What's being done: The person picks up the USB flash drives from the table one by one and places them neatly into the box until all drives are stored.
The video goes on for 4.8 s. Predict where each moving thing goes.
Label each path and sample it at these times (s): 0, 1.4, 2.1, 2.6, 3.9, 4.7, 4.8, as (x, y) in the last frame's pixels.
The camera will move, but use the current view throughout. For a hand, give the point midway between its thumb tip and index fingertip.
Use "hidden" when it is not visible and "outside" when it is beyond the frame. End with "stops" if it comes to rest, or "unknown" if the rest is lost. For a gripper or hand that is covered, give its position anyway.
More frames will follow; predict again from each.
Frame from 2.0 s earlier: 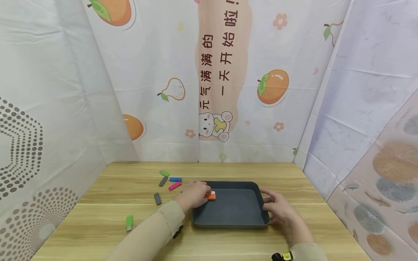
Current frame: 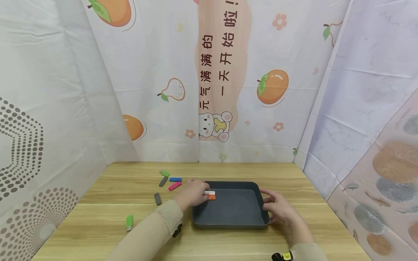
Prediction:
left hand: (207, 198) (186, 186) (172, 190) (163, 196) (129, 218) (122, 223) (122, 224)

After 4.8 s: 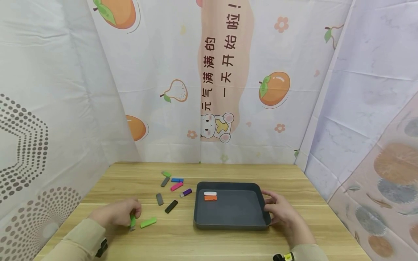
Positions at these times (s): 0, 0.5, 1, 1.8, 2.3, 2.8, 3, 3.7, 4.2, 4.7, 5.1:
green uncapped USB flash drive: (133, 223) (136, 221) (136, 221) (137, 218) (139, 215) (144, 208) (148, 201) (160, 192) (171, 187) (180, 189) (187, 187)
left hand: (124, 223) (128, 223) (129, 224) (132, 224) (133, 221) (138, 215) (142, 207) (157, 196) (168, 193) (178, 192) (185, 192)

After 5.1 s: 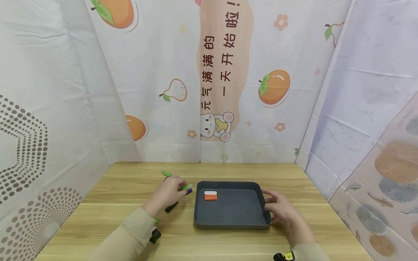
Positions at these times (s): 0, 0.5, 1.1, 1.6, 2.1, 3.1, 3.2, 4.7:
green uncapped USB flash drive: (187, 187) (194, 187) (202, 189) (207, 192) (211, 195) (212, 201) stops
left hand: (185, 192) (192, 191) (200, 194) (205, 197) (208, 199) (210, 204) stops

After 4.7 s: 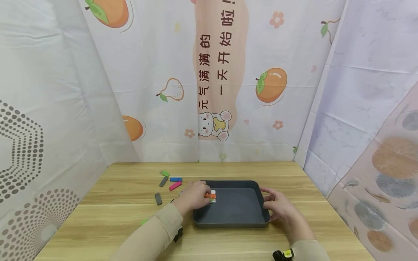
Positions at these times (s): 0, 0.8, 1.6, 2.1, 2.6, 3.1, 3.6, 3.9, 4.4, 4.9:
left hand: (208, 201) (197, 187) (183, 183) (174, 193) (167, 201) (161, 211) (152, 221) (150, 224) (147, 224) (146, 225)

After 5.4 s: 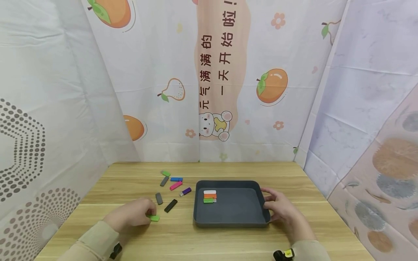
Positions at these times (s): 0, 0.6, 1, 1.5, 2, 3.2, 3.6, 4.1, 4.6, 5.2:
lime green capped USB flash drive: (153, 217) (154, 218) (157, 214) (162, 205) (169, 196) (184, 192) (190, 192) (196, 193) (201, 193) (206, 195)
left hand: (148, 223) (148, 224) (152, 220) (157, 211) (165, 201) (181, 197) (187, 197) (193, 197) (198, 198) (203, 199)

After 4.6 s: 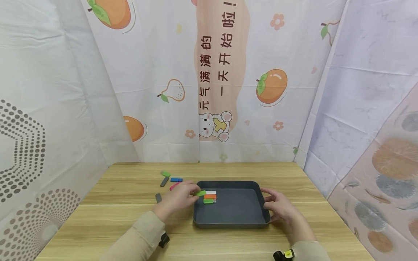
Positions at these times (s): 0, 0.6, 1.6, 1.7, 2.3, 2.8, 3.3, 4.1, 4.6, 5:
lime green capped USB flash drive: (201, 194) (206, 195) (211, 200) (211, 200) (212, 203) stops
left hand: (198, 198) (203, 200) (208, 204) (208, 204) (208, 207) (208, 209) (209, 210) (208, 201) (200, 194) (192, 190)

